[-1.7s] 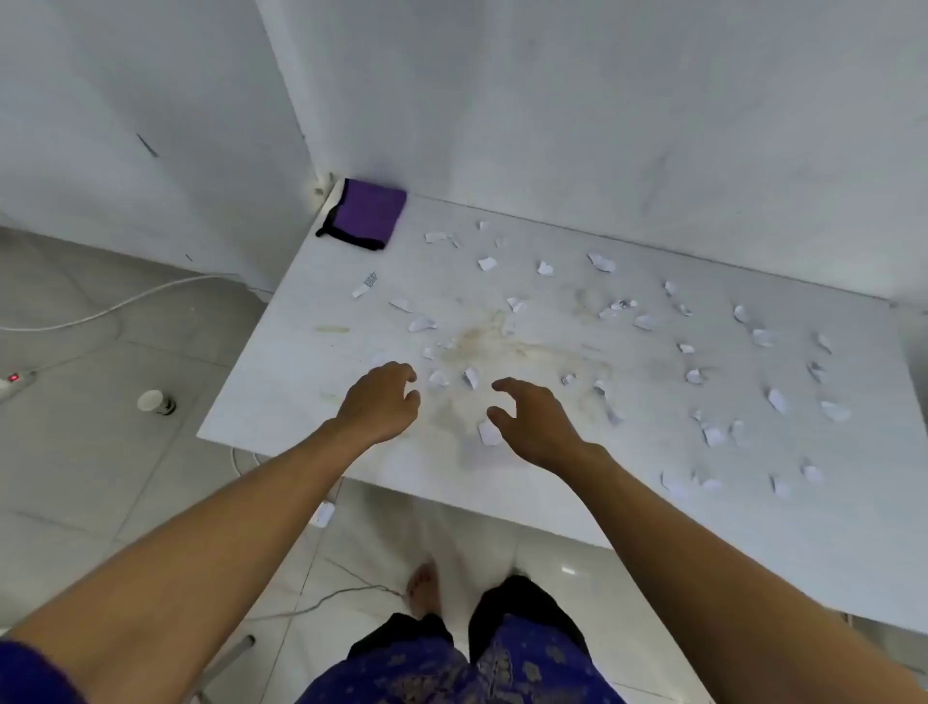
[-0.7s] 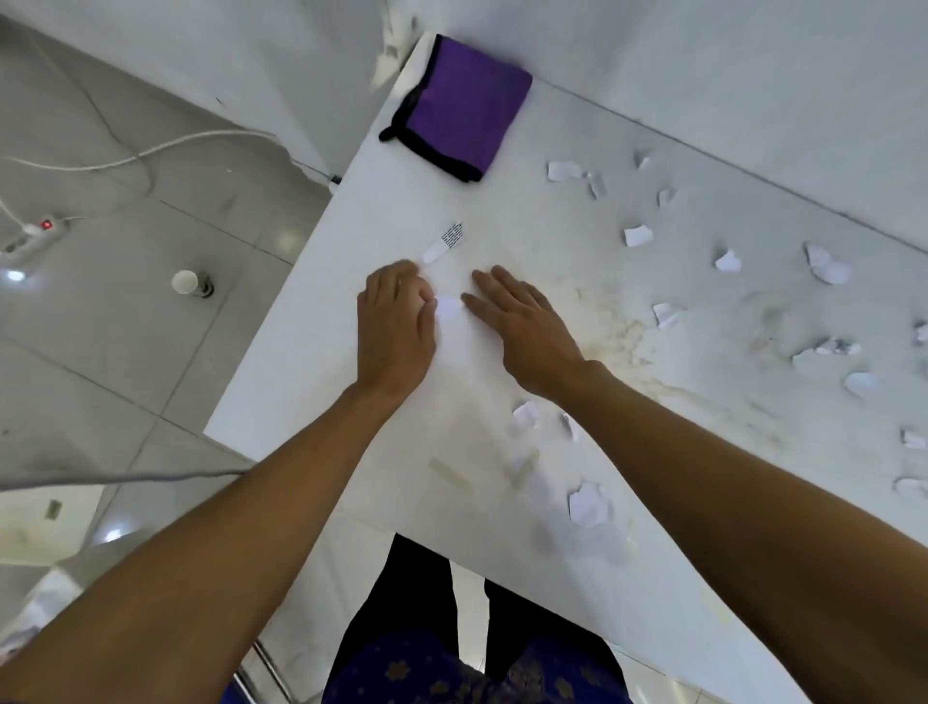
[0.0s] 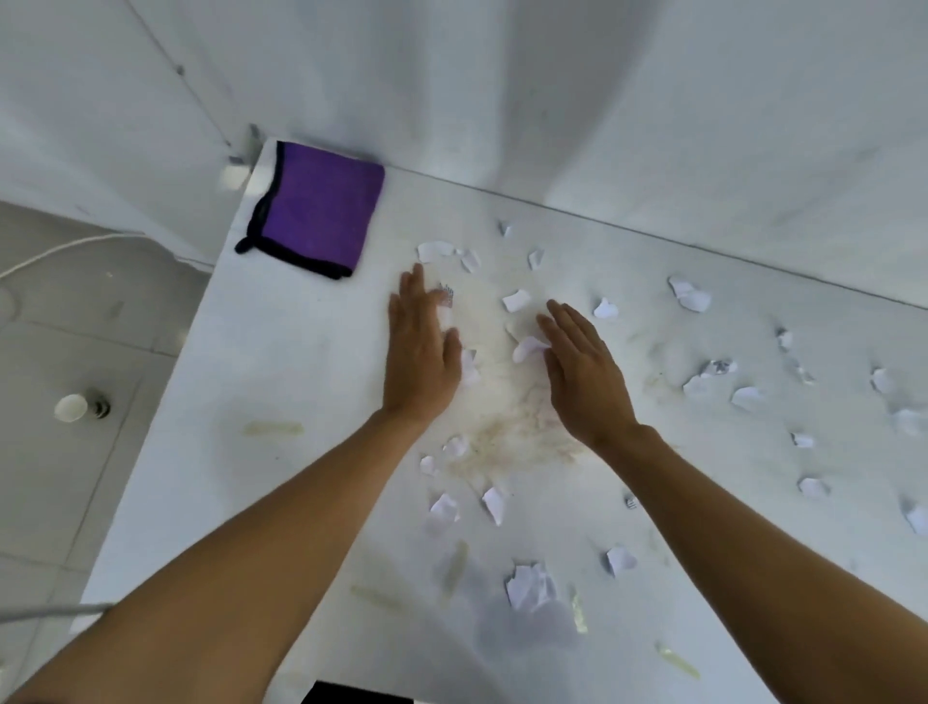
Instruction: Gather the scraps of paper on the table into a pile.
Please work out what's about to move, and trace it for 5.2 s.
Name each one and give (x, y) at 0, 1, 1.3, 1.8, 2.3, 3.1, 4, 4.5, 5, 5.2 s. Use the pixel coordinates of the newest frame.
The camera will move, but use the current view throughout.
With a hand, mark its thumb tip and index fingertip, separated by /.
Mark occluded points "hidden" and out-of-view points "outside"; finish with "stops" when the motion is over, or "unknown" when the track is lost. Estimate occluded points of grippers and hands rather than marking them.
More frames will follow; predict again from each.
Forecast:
bunch of white paper scraps: (464, 356) (561, 338) (565, 334) (632, 384) (650, 390) (678, 395) (659, 392) stops
left hand: (447, 330)/(444, 298) (556, 318)/(567, 300) (447, 351)/(445, 322) (641, 356)/(639, 329) (652, 373)/(662, 352) (693, 406)/(690, 374) (431, 494)/(431, 463) (421, 515)/(431, 510) (429, 511)/(448, 507) (497, 499)/(512, 498)
right hand: (553, 353)/(545, 318) (614, 341)/(620, 306) (532, 371)/(529, 320) (682, 401)/(690, 357) (755, 385)/(770, 337) (752, 429)/(774, 393) (612, 501)/(608, 446) (540, 486)/(525, 485) (576, 504)/(556, 500) (684, 435)/(654, 432)

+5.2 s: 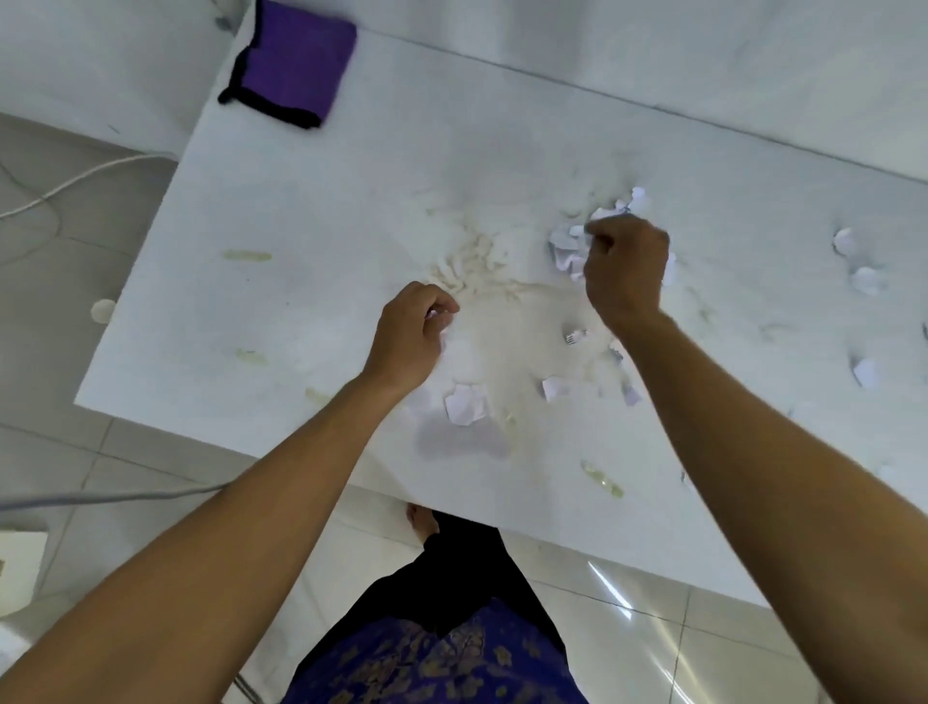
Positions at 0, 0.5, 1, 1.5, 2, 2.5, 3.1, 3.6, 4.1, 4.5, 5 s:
large white paper scrap: (465, 404) (465, 404) (465, 404) (465, 404) (518, 388) hidden hidden hidden hidden hidden hidden
bunch of white paper scraps: (592, 240) (592, 240) (592, 240) (592, 240) (592, 240) (592, 240) (592, 240) (592, 240) (592, 240) (592, 240) (608, 252)
left hand: (434, 314)/(450, 316) (513, 246)/(529, 241) (462, 344)/(456, 354) (499, 343)/(513, 322) (519, 393)/(520, 390) (653, 304)/(653, 271) (712, 471)/(702, 458) (753, 456)/(765, 426) (733, 425)/(732, 432) (679, 292)/(680, 294) (581, 240)/(557, 217)
right hand: (610, 252)/(583, 254) (574, 352)/(579, 316) (605, 331)/(591, 331) (634, 421)/(609, 356) (642, 377)/(630, 385) (710, 370)/(725, 321) (816, 495)/(850, 443) (835, 514)/(862, 442) (825, 472)/(799, 454) (751, 391)/(745, 390) (675, 275)/(699, 248)

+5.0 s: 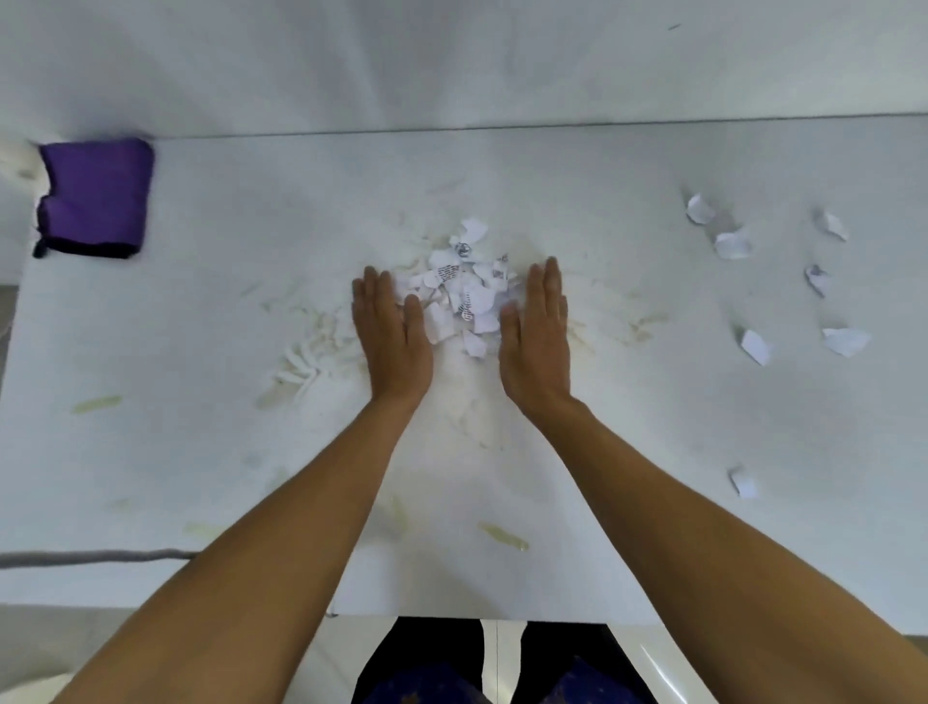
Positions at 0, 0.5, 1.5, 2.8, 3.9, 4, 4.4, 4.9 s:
printed paper scrap: (818, 280) (818, 280) (818, 280) (815, 277) (574, 328) hidden hidden hidden
white paper scrap: (744, 482) (744, 482) (782, 493) hidden hidden hidden hidden hidden
bunch of white paper scraps: (460, 290) (470, 316) (472, 302) (472, 302) (472, 302) (472, 302) (461, 312) (459, 313)
left hand: (409, 299)/(389, 276) (471, 235)/(483, 233) (646, 457)/(640, 459) (726, 234)/(719, 180) (504, 319)/(503, 321) (466, 317)/(464, 315) (428, 318)/(431, 288) (510, 484)/(524, 464)
right hand: (515, 306)/(537, 268) (505, 311)/(526, 269) (766, 480)/(757, 476) (843, 285)/(840, 293) (590, 350)/(593, 355) (544, 330)/(549, 342) (486, 293)/(473, 275) (641, 469)/(638, 435)

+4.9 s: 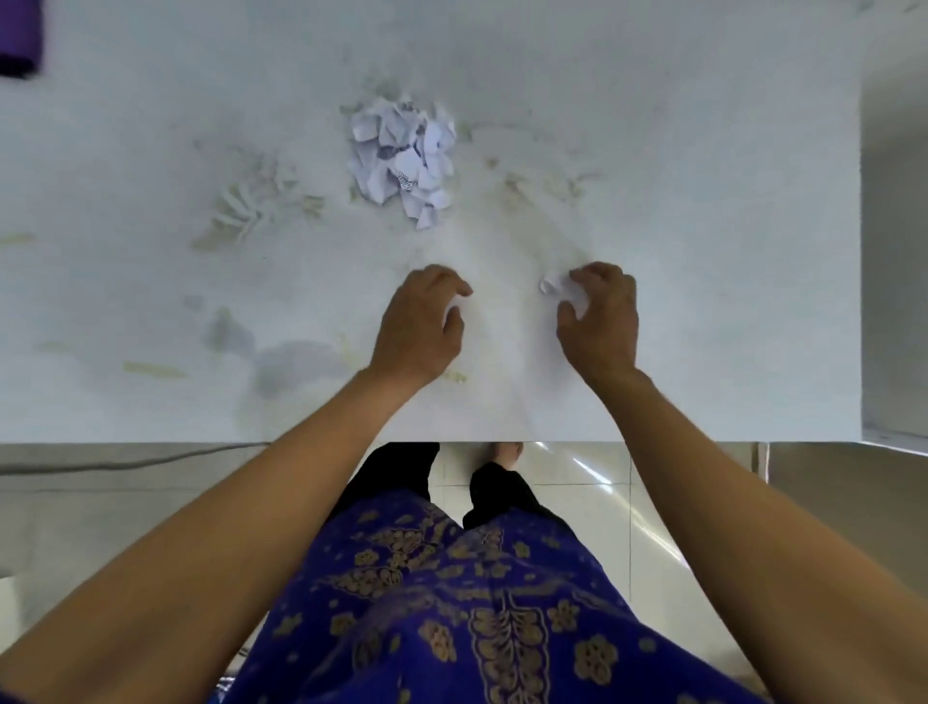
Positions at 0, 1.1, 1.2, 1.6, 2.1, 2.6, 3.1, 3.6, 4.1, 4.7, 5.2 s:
yellowish tape strip: (454, 376) (454, 376) (454, 376) (459, 377) (383, 249) (393, 162) hidden hidden hidden hidden hidden
left hand: (449, 315)/(463, 298) (458, 373)/(467, 351) (419, 387)/(423, 362) (437, 374)/(432, 373) (387, 240)/(386, 248) (375, 164)/(364, 169) (277, 295)/(283, 280) (274, 388)/(256, 353) (230, 380)/(234, 356) (209, 323)/(217, 317) (170, 349)/(189, 337)
right hand: (567, 306)/(567, 278) (618, 349)/(614, 358) (569, 351)/(573, 369) (500, 359)/(504, 371) (466, 256)/(466, 271) (443, 160)/(431, 140) (350, 342)/(339, 325) (352, 342)/(347, 348) (314, 355)/(316, 361) (267, 344)/(248, 275) (266, 311)/(265, 277)

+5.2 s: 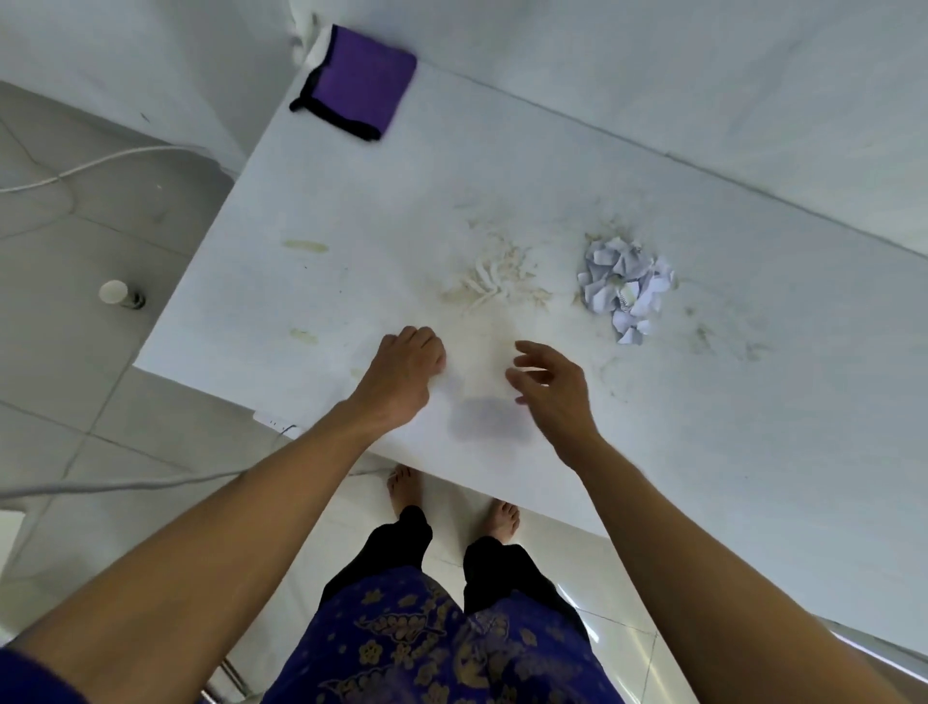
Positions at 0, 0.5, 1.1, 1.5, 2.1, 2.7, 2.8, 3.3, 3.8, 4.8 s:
left hand: (407, 373)/(436, 371) (529, 280)/(535, 286) (590, 279)/(601, 285) (503, 309)/(508, 309) (447, 372)/(440, 368) (509, 297)/(501, 304) (551, 258)/(549, 261) (637, 282)/(626, 253) (647, 266)/(645, 242) (613, 263)/(613, 264)
right hand: (513, 372)/(517, 345) (646, 308)/(635, 305) (657, 295)/(662, 296) (665, 290)/(647, 285) (596, 295)/(604, 283) (585, 317)/(586, 313) (604, 302)/(601, 301) (656, 285)/(662, 274) (662, 278)/(662, 262) (670, 282)/(662, 251)

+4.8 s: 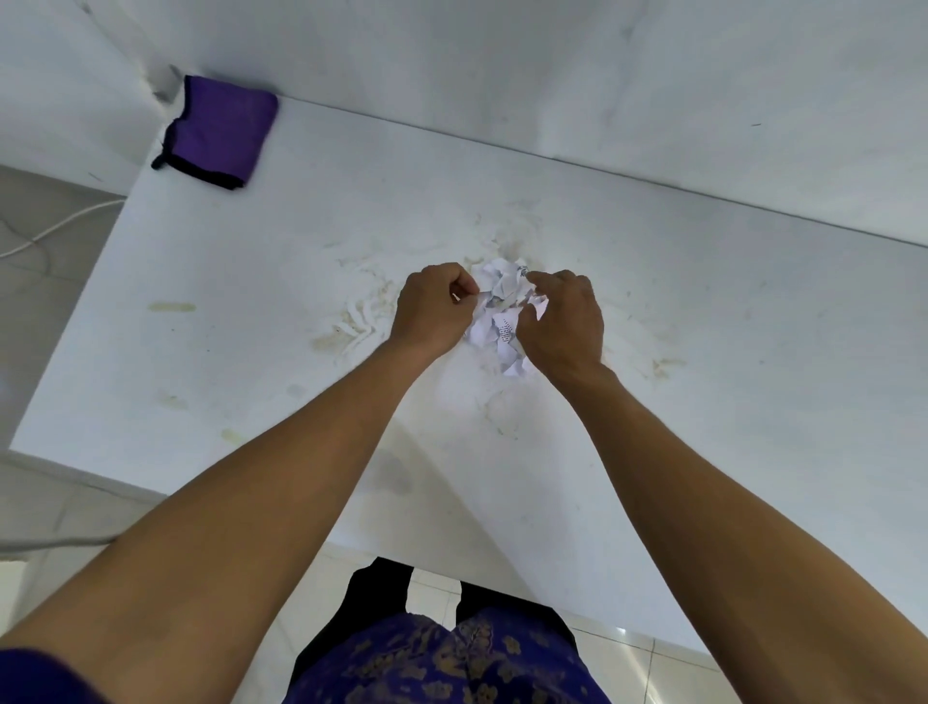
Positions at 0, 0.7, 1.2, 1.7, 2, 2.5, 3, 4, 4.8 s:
left hand: (471, 296)/(473, 296) (206, 439)/(206, 412) (143, 452)/(139, 414) (148, 396)/(140, 398) (149, 404)/(154, 395) (94, 331)/(95, 328) (137, 343)/(109, 301) (445, 317)/(435, 317) (490, 309)/(487, 314)
right hand: (536, 310)/(529, 275) (309, 434)/(286, 394) (241, 443)/(218, 436) (233, 422)/(225, 426) (196, 365)/(189, 358) (184, 325)/(172, 262) (187, 320)/(163, 278) (503, 315)/(506, 292) (540, 309)/(535, 317)

